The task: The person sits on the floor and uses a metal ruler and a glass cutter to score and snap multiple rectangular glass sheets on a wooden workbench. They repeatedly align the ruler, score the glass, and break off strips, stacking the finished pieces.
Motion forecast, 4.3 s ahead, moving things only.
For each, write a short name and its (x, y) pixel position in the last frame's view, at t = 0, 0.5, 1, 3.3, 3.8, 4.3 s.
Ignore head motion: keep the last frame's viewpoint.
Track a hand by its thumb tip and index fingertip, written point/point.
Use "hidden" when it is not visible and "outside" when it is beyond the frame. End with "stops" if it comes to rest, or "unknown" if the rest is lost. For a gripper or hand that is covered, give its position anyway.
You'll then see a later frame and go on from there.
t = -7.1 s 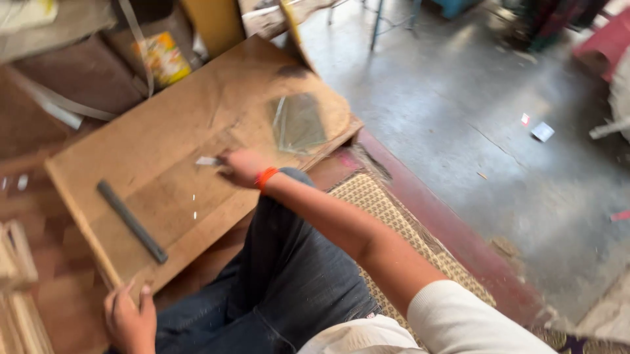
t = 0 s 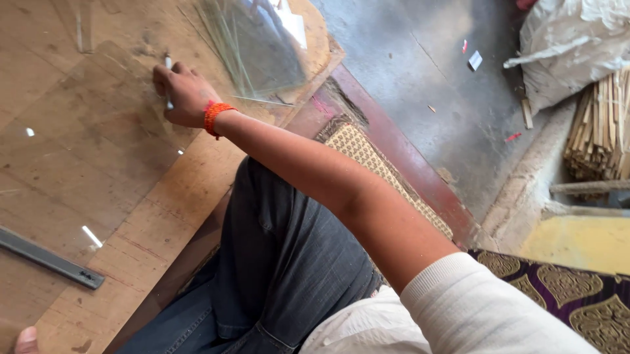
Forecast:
silver pen-style glass cutter: (168, 81) (168, 76) (165, 79) hidden hidden (10, 221)
dark metal ruler: (44, 258) (44, 258) (44, 258) outside outside outside
large clear glass sheet: (79, 157) (88, 151) (69, 178) (45, 226) stops
right hand: (164, 108)/(152, 86) (162, 107)/(156, 83) (167, 118)/(146, 67) unknown

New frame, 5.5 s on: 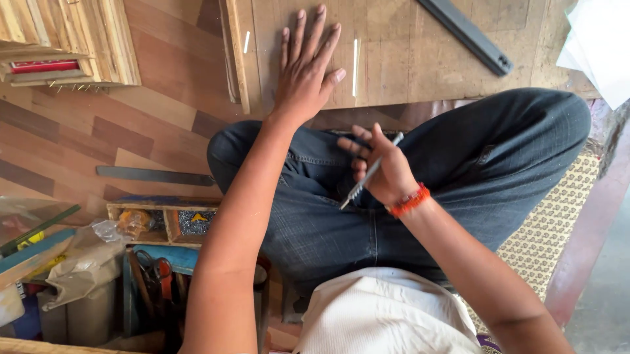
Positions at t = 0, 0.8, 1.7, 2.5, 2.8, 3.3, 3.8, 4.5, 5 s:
silver pen-style glass cutter: (371, 171) (368, 148) outside (590, 119) (515, 190) (503, 227) stops
large clear glass sheet: (359, 54) (331, 80) (408, 21) outside outside stops
clear rectangular glass piece: hidden hidden (500, 37) outside stops
stack of cut glass panes: (600, 44) (600, 44) (600, 44) (600, 44) (600, 44) (600, 44) outside (620, 4) outside
left hand: (343, 68)/(337, 23) (340, 117)/(332, 62) (399, 123)/(407, 84) (353, 65)/(344, 23) (315, 33)/outside outside outside outside outside
right hand: (380, 126)/(356, 129) (382, 103)/(364, 111) outside (570, 117)/(587, 113) (507, 187)/(513, 185) outside outside outside outside

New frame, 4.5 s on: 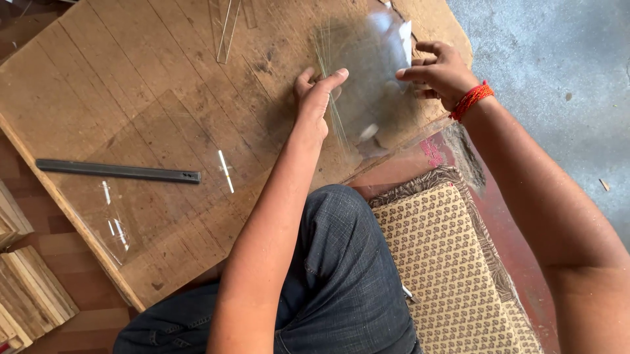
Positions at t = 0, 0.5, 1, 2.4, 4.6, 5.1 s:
stack of cut glass panes: (366, 84) (375, 43) (384, 94) (409, 99) outside outside
left hand: (344, 75)/(315, 69) (345, 55)/(325, 24) (375, 119)/(350, 89) (418, 105)/(412, 82) outside unknown
right hand: (401, 75)/(419, 44) (407, 51)/(429, 17) (403, 108)/(419, 65) (411, 134)/(458, 99) unknown

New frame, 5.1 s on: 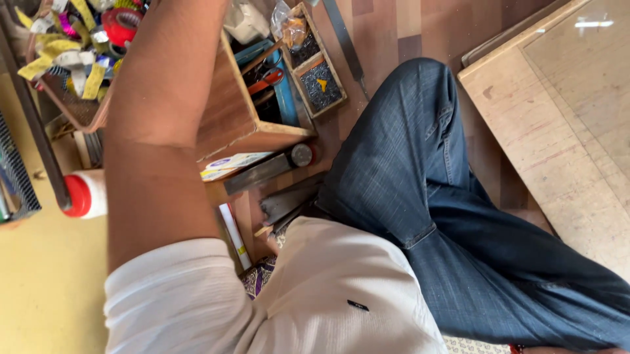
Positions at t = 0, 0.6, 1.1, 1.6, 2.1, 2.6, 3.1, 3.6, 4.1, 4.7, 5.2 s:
stack of cut glass panes: (351, 12) outside (542, 43) outside outside hidden hidden hidden outside stops

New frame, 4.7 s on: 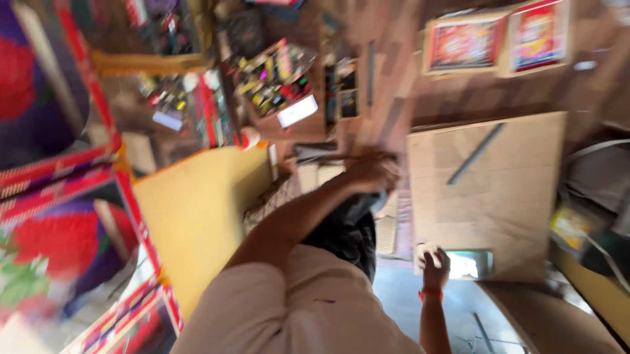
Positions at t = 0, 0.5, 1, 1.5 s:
left hand: (389, 186)/(390, 172) (265, 106)/(258, 104) outside outside
right hand: (424, 249)/(438, 242) (450, 160)/(464, 153) outside unknown

